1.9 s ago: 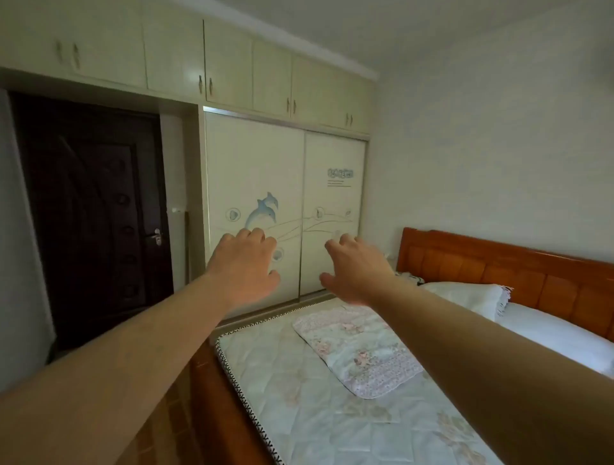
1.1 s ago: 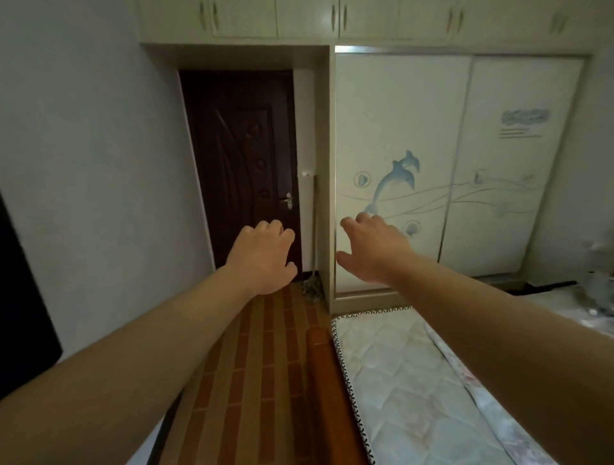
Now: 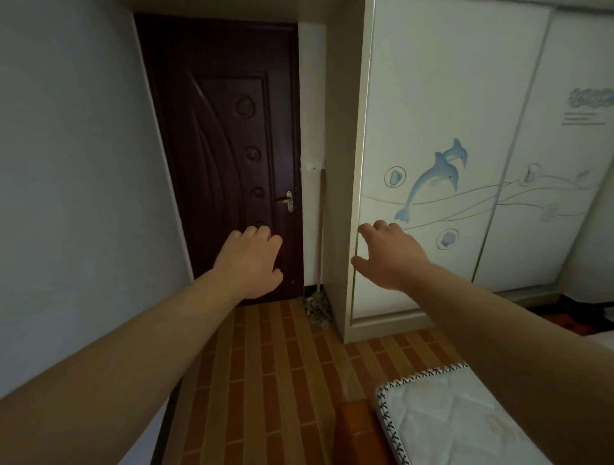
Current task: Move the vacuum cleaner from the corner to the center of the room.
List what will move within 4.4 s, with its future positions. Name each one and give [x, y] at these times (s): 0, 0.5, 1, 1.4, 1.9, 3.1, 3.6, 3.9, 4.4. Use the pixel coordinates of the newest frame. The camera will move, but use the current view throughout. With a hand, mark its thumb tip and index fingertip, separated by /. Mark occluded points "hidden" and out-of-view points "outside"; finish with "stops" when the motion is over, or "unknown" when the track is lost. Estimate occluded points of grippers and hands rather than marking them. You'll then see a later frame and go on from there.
left hand: [284, 267]/[277, 244] [275, 219]/[272, 203] [279, 192]/[280, 181] [309, 192]/[311, 183] [360, 186]/[364, 178] [461, 205]/[468, 201] [498, 209]/[504, 205] [516, 213]/[522, 210] [548, 216]/[553, 214]
right hand: [354, 257]/[361, 231] [304, 215]/[310, 198] [303, 192]/[312, 180] [326, 189]/[336, 179] [379, 191]/[390, 184] [479, 210]/[493, 209] [519, 214]/[532, 212] [537, 218]/[545, 218] [569, 222]/[579, 224]

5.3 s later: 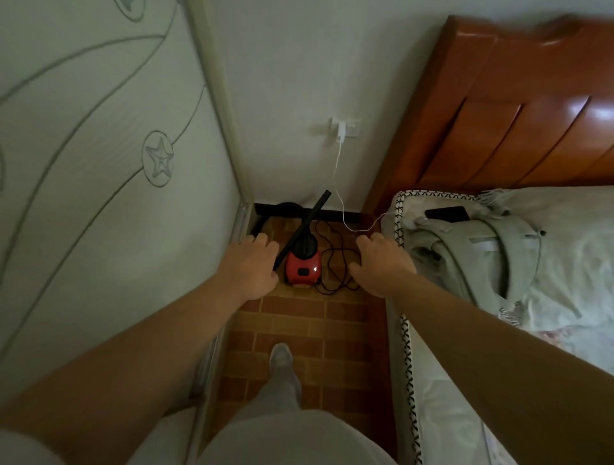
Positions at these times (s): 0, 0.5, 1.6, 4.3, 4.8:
black power plug with cord: hidden hidden [347, 260] [347, 260] [340, 239]
left hand: [276, 268]/[273, 253] [279, 228]/[278, 216] [291, 236]/[291, 227] [296, 240]/[295, 231] [295, 240]/[294, 232]
right hand: [353, 260]/[359, 245] [332, 212]/[336, 207] [304, 235]/[311, 233] unknown

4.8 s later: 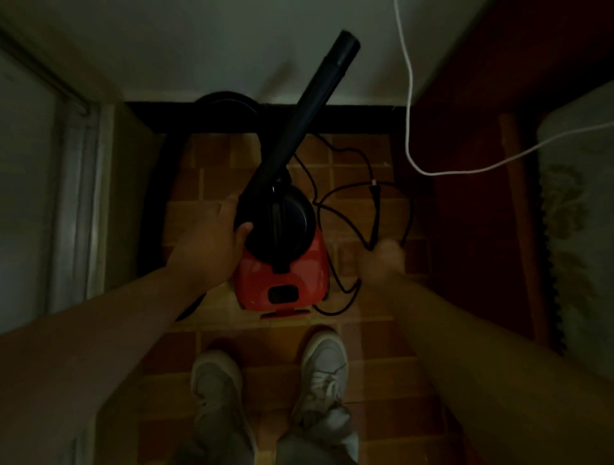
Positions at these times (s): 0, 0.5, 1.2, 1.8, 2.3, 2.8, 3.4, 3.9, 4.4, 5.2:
red and black vacuum cleaner with hose: [281, 249] [280, 255] [277, 259] [310, 390] hidden hidden hidden hidden hidden hidden
black power plug with cord: [375, 193] [307, 178] hidden hidden hidden hidden hidden hidden hidden hidden
left hand: [249, 222]/[243, 192] [249, 229]/[241, 201] [244, 228]/[235, 198] outside/[154, 344] unknown
right hand: [360, 250]/[364, 257] [269, 223]/[286, 221] [268, 233]/[286, 215] [267, 421]/[317, 316] unknown

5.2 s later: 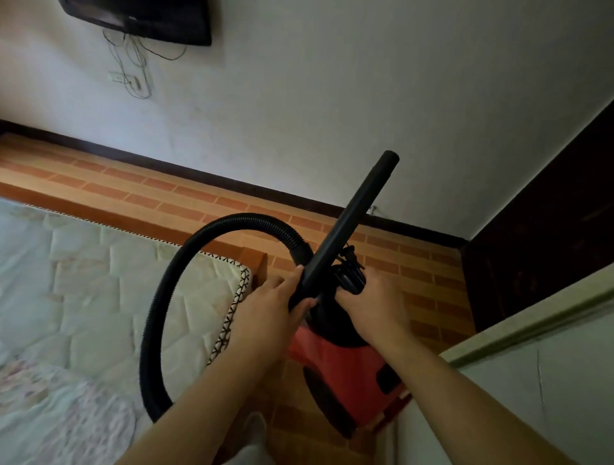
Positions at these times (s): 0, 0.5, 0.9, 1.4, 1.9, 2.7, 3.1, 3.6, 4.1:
red and black vacuum cleaner with hose: [342, 352] [361, 242] [373, 189] [340, 145] [304, 112] [228, 95] [168, 83] [113, 72] [48, 56]
black power plug with cord: [347, 256] [373, 183] [368, 145] [326, 109] [283, 85] [192, 75] [131, 60] [73, 52] [7, 36]
left hand: [312, 294]/[300, 256] [342, 205]/[336, 181] [349, 163]/[341, 147] [316, 128]/[304, 116] [280, 98]/[266, 89] [204, 88]/[183, 82] [140, 75]/[118, 68] [82, 66]/[60, 59] [17, 50]/outside
right hand: [337, 286]/[347, 287] [361, 205]/[367, 204] [359, 160]/[366, 157] [324, 122]/[333, 121] [285, 95]/[291, 97] [203, 84]/[202, 83] [142, 72]/[142, 69] [84, 62]/[83, 60] [18, 45]/[21, 44]

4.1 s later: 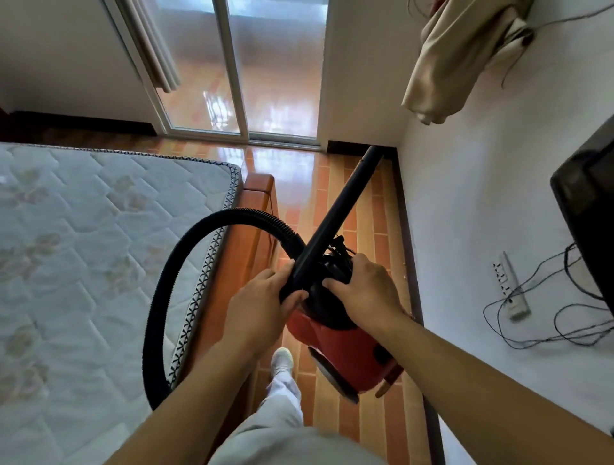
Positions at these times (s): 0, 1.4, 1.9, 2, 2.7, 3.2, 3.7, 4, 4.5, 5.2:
red and black vacuum cleaner with hose: [338, 331] [307, 89] [293, 60] [292, 57] [249, 39] [192, 29] [149, 27] [121, 30] [79, 26] [61, 33]
black power plug with cord: [339, 246] [302, 57] [284, 34] [281, 31] [229, 22] [171, 17] hidden hidden hidden hidden
left hand: [304, 290]/[296, 252] [284, 81]/[277, 66] [269, 55]/[262, 44] [268, 52]/[260, 42] [227, 38]/[213, 33] [169, 28]/[155, 24] [125, 27]/[110, 25] [97, 30]/[84, 31] [53, 22]/[44, 19] [39, 31]/[34, 29]
right hand: [324, 277]/[342, 266] [298, 69]/[305, 68] [281, 43]/[287, 42] [279, 41]/[284, 40] [232, 31]/[236, 28] [177, 26]/[182, 22] [132, 25]/[137, 23] [105, 29]/[108, 27] [70, 24]/[75, 23] [51, 29]/[56, 28]

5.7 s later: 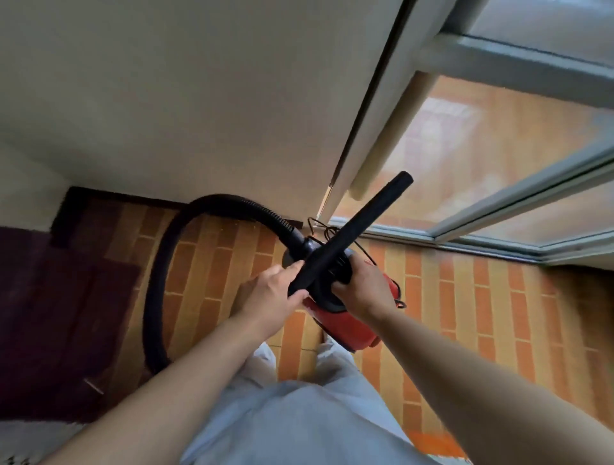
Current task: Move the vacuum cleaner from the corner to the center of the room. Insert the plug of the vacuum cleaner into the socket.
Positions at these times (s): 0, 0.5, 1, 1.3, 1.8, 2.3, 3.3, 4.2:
red and black vacuum cleaner with hose: [338, 302] [384, 352] [361, 374] [326, 357] [300, 350] [299, 347] [296, 349] [294, 349]
black power plug with cord: hidden hidden [399, 364] [361, 366] [319, 363] [310, 358] [307, 365] [310, 366]
left hand: [307, 289]/[301, 258] [374, 314]/[381, 285] [369, 334]/[390, 324] [334, 328]/[346, 320] [315, 332]/[320, 326] [304, 335]/[308, 329] [307, 338]/[312, 332] [310, 330]/[319, 325]
right hand: [334, 287]/[336, 253] [386, 325]/[404, 317] [375, 357]/[385, 368] [345, 356]/[349, 368] [310, 351]/[309, 362] [304, 349]/[304, 360] [301, 360]/[300, 362] [304, 364]/[302, 364]

